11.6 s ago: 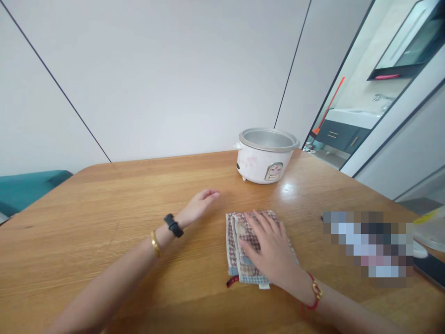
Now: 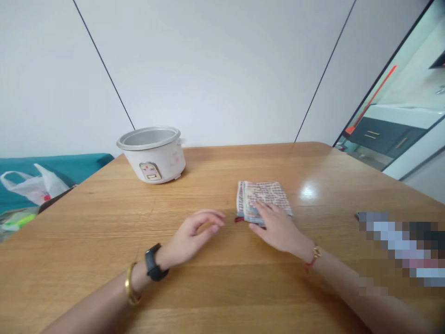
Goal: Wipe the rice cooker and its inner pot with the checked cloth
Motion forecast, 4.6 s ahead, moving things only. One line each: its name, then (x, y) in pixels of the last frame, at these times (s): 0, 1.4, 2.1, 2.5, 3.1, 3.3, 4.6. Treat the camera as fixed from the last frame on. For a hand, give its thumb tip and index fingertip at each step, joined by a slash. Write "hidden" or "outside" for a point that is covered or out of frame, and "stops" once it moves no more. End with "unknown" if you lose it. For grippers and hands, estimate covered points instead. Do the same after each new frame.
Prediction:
checked cloth: (263, 200) hidden (138, 207) stops
right hand: (254, 223)/(252, 206) (263, 238)/(256, 232) (290, 210)/(295, 230) (288, 211)/(291, 230) (285, 214)/(288, 231) (285, 214)/(289, 232) (289, 211)/(292, 228)

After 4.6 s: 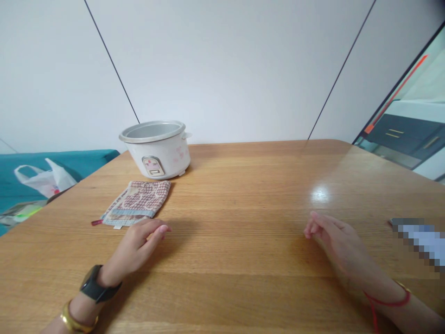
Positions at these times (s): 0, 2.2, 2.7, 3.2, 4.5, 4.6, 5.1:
left hand: (167, 226)/(169, 235) (167, 222)/(163, 235) (167, 221)/(165, 232) (160, 216)/(162, 226) stops
right hand: (311, 213)/(314, 234) (403, 220)/(398, 227) (399, 215)/(416, 242) unknown

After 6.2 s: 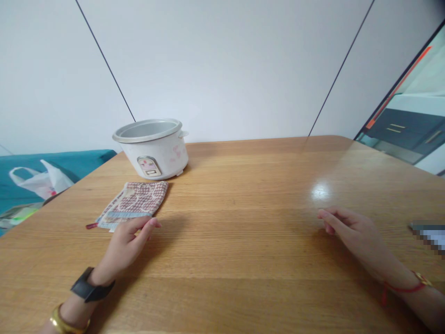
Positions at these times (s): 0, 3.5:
checked cloth: (135, 203) (146, 203)
left hand: (158, 220)/(158, 230) (165, 213)/(168, 209)
right hand: (319, 212)/(328, 227) (208, 232)/(203, 216)

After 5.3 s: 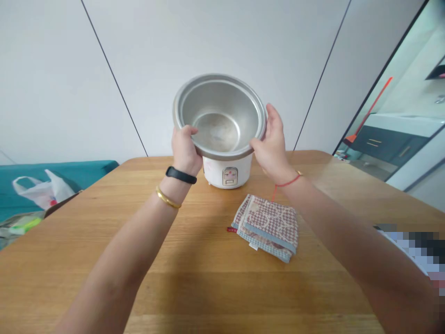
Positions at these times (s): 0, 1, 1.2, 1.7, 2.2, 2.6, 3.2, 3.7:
checked cloth: (268, 226) (235, 203) (214, 218) (226, 204) (215, 224) (216, 224) (228, 211) (221, 221)
metal inner pot: (220, 117) (211, 199) (209, 195) (197, 196) (213, 202) (217, 201) (214, 199) (210, 203)
left hand: (188, 135)/(181, 129) (190, 213)/(188, 209) (183, 211)/(180, 210) (173, 201)/(172, 191) (194, 191)/(196, 184) (194, 193)/(186, 173) (192, 199)/(191, 184) (190, 222)/(183, 208)
right hand: (251, 136)/(266, 106) (227, 215)/(223, 213) (196, 223)/(199, 221) (226, 224)/(218, 214) (213, 247)/(210, 236) (212, 244)/(210, 233) (238, 235)/(229, 221) (217, 261)/(217, 228)

